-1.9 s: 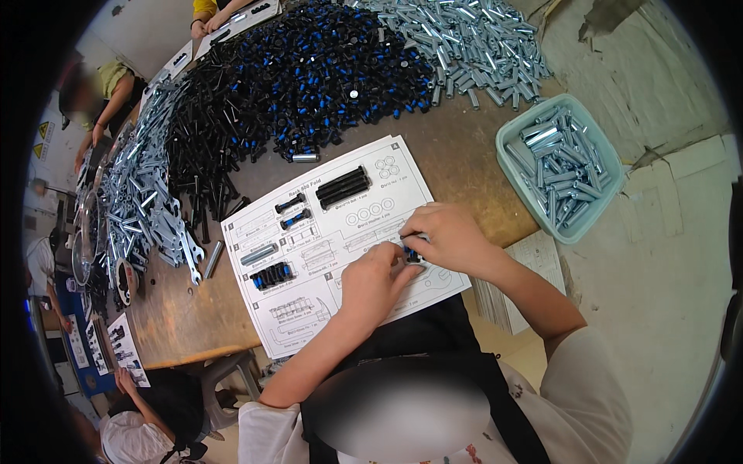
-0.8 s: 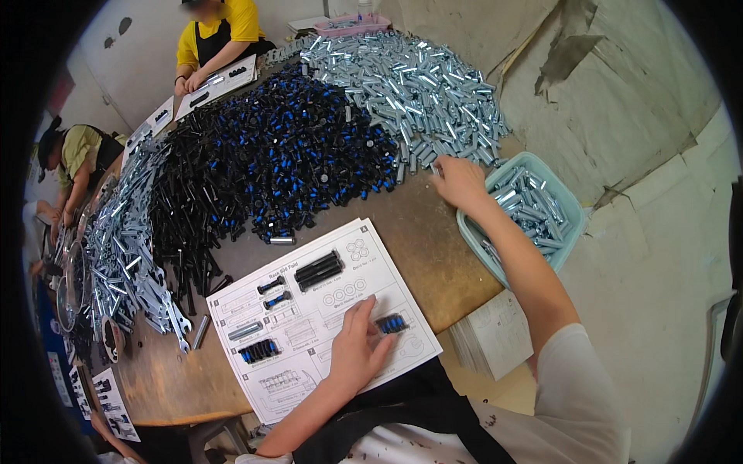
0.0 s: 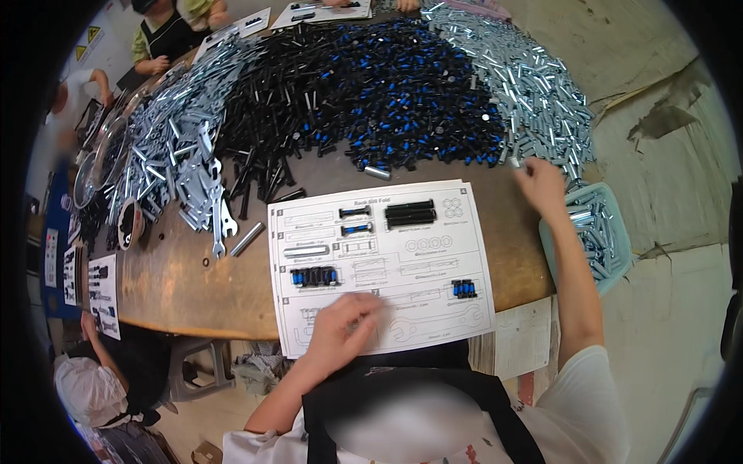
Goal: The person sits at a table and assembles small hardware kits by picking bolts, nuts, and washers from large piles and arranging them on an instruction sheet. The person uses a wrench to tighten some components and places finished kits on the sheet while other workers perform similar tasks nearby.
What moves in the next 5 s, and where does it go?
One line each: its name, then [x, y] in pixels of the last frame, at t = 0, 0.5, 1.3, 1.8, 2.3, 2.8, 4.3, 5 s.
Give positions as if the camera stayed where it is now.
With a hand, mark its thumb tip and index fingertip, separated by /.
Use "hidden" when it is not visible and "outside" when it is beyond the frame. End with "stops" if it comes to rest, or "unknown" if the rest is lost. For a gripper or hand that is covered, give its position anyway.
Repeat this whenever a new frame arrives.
bunch of short silver sleeves: [520, 168] [368, 265] [374, 268] stops
silver metal sleeve: [377, 173] [377, 173] [385, 172] [388, 173] [401, 220] [423, 222] [426, 262] [421, 268]
silver metal sleeve: hidden hidden [512, 154] [507, 159] [458, 226] [460, 225] [448, 266] [441, 270]
left hand: [370, 317]/[376, 302] [353, 270]/[361, 256] [368, 183]/[376, 175] [378, 181]/[379, 172] [398, 226]/[394, 214] [406, 218]/[417, 226] [424, 273]/[422, 256] [422, 277]/[424, 257]
right hand: [516, 177]/[521, 178] [384, 274]/[380, 261] [499, 161]/[503, 162] [503, 168]/[510, 176] [465, 237]/[467, 231] [467, 230]/[452, 242] [446, 270]/[451, 257] [434, 272]/[437, 256]

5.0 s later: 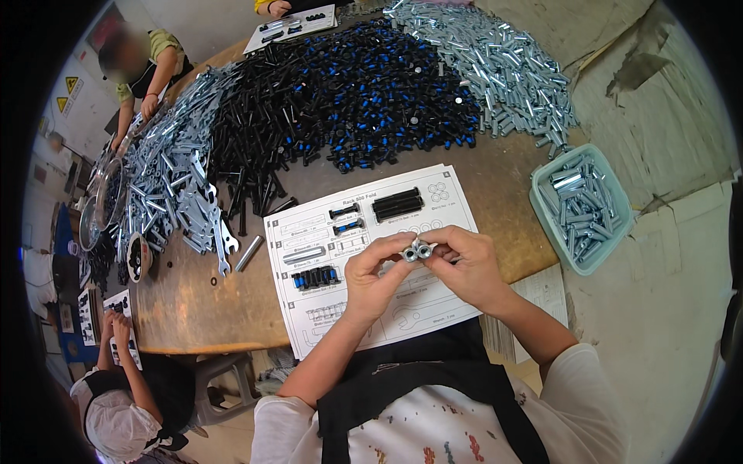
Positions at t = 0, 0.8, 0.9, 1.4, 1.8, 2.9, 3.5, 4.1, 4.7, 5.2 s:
pair of silver sleeves: hidden hidden hidden hidden [498, 130] [410, 282] stops
flat silver wrench: hidden hidden hidden hidden hidden hidden [215, 240] [217, 260] [232, 267] [288, 282]
flat silver wrench: hidden hidden hidden hidden hidden hidden hidden [233, 232] [229, 251] [287, 269]
left hand: [413, 262]/[410, 242] [409, 265]/[406, 254] [409, 266]/[405, 254] [376, 275]/[376, 266] [379, 331]/[383, 322] [402, 295]/[401, 285] [238, 249]/[230, 256] [207, 267]/[212, 255] [221, 271]/[223, 254] [284, 286]/[289, 259]
right hand: [423, 255]/[422, 239] [445, 252]/[444, 240] [445, 251]/[443, 237] [510, 132]/[508, 127] [494, 125]/[507, 137] [426, 285]/[428, 280] [269, 234]/[270, 231] [230, 229]/[239, 208] [222, 241]/[213, 238] [321, 294]/[311, 275]

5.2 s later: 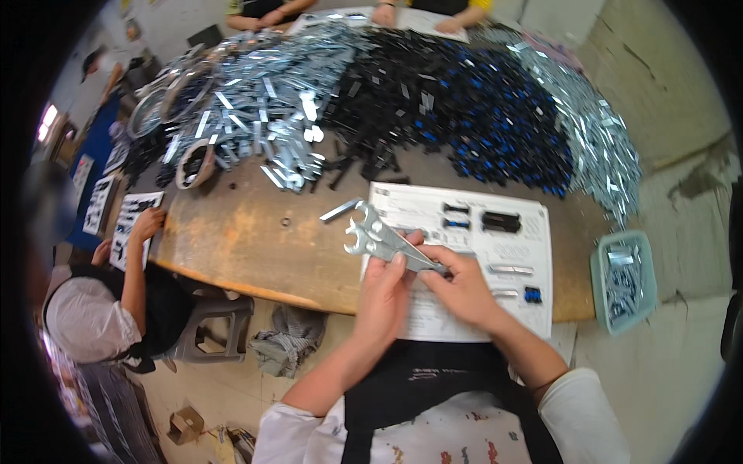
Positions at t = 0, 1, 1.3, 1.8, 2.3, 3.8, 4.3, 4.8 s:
printed instruction sheet: [461, 261] [461, 261] [461, 261] [458, 262] [429, 278] [211, 265] [168, 211] [168, 211]
small bunch of blue-tipped bolts: [532, 295] [532, 295] [532, 295] [532, 295] [509, 301] [235, 297] [177, 259] hidden
bunch of short silver sleeves: [462, 260] [462, 260] [462, 260] [462, 260] [426, 280] [190, 261] [155, 229] hidden
silver metal sleeve: [500, 268] [500, 268] [500, 268] [500, 268] [469, 279] [213, 269] [165, 237] hidden
silver metal sleeve: [522, 270] [522, 270] [522, 270] [522, 270] [494, 276] [230, 274] [176, 241] hidden
pair of silver sleeves: [505, 293] [505, 293] [505, 293] [505, 293] [463, 306] [206, 289] [162, 252] hidden
flat silver wrench: [392, 252] [504, 323] [504, 323] [507, 323] [485, 330] [219, 316] [166, 274] hidden
flat silver wrench: [397, 239] [505, 321] [505, 321] [507, 321] [485, 329] [220, 315] [166, 273] hidden
bunch of long black bolts: hidden hidden hidden hidden hidden hidden [379, 164] [396, 169]
left hand: [397, 254]/[401, 230] [473, 335]/[469, 314] [475, 338]/[470, 315] [348, 312]/[345, 312] [377, 367]/[385, 361] [227, 331]/[238, 326] [379, 172]/[367, 155] [389, 164]/[375, 153]
right hand: [423, 275]/[416, 254] [534, 334]/[536, 317] [534, 334]/[538, 320] [552, 213]/[547, 208] [523, 199]/[515, 199] [344, 186]/[339, 176] [395, 167]/[400, 156] [412, 181]/[414, 176]

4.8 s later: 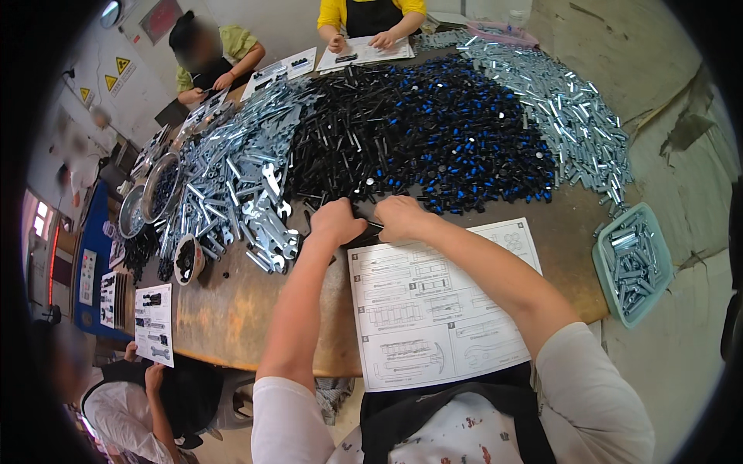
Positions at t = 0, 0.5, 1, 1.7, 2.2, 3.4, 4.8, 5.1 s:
bunch of long black bolts: [369, 224] [480, 248] [488, 250] stops
small bunch of blue-tipped bolts: hidden hidden hidden hidden hidden [518, 197] [534, 307] [533, 311]
left hand: [360, 223]/[345, 213] [471, 257]/[467, 249] [479, 272]/[455, 243] [470, 265]/[467, 240] [474, 263]/[467, 241] [511, 205]/[510, 186] [519, 326]/[523, 318] [520, 329]/[523, 299]
right hand: [387, 233]/[388, 227] [517, 230]/[517, 219] [505, 257]/[507, 245] [501, 243]/[492, 233] [490, 277]/[501, 236] [554, 222]/[554, 219] [531, 292]/[527, 287] [535, 307]/[533, 293]

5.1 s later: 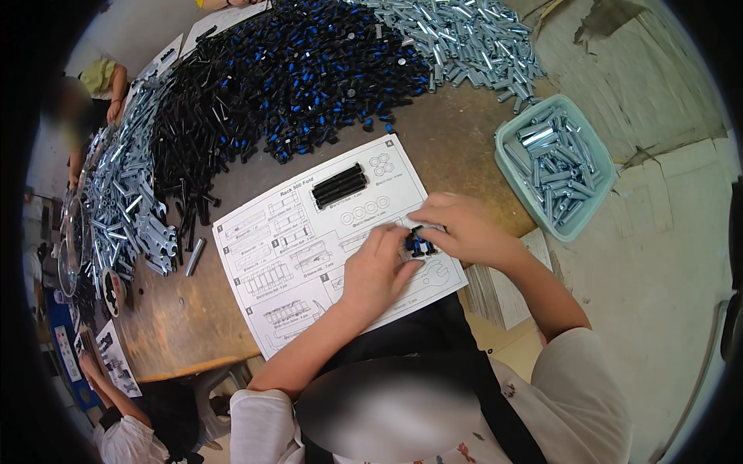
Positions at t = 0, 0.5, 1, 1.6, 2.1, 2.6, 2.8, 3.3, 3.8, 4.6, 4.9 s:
pair of blue-tipped bolts: hidden hidden hidden [357, 126] [295, 201] [293, 206] [294, 205] [302, 217] [297, 220] [286, 222] [286, 222]
left hand: [416, 265]/[407, 231] [420, 261]/[410, 220] [404, 250]/[393, 211] [333, 137]/[329, 134] [290, 217]/[282, 207] [285, 212]/[280, 199] [284, 170]/[277, 160] [290, 233]/[284, 224] [293, 230]/[287, 218] [262, 206]/[256, 205] [291, 282]/[282, 273]
right hand: [424, 238]/[418, 221] [434, 258]/[425, 235] [433, 233]/[423, 205] [369, 128]/[373, 119] [304, 199]/[301, 192] [301, 200]/[300, 183] [339, 144]/[353, 137] [312, 219]/[314, 210] [309, 215]/[310, 203] [304, 160]/[309, 151] [290, 255]/[287, 245]

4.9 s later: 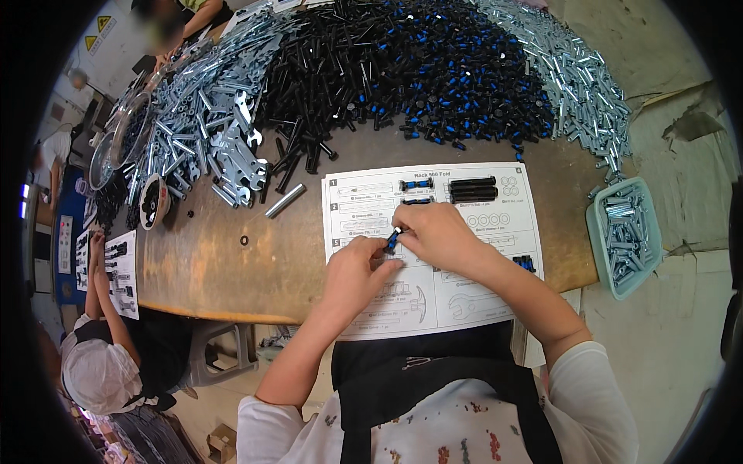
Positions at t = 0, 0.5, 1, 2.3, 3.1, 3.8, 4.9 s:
large bunch of blue-tipped bolts: [392, 241] [392, 246] [389, 248] [389, 248] [376, 247] stops
left hand: [394, 261]/[384, 250] [398, 254]/[379, 252] [397, 144]/[394, 137] [409, 137]/[393, 134] [365, 257]/[336, 213] [368, 170]/[363, 159] [369, 263]/[366, 238]
right hand: [403, 235]/[404, 225] [414, 216]/[408, 207] [457, 144]/[458, 136] [444, 139]/[444, 133] [371, 220]/[377, 215] [446, 148]/[448, 144] [388, 260]/[384, 241]

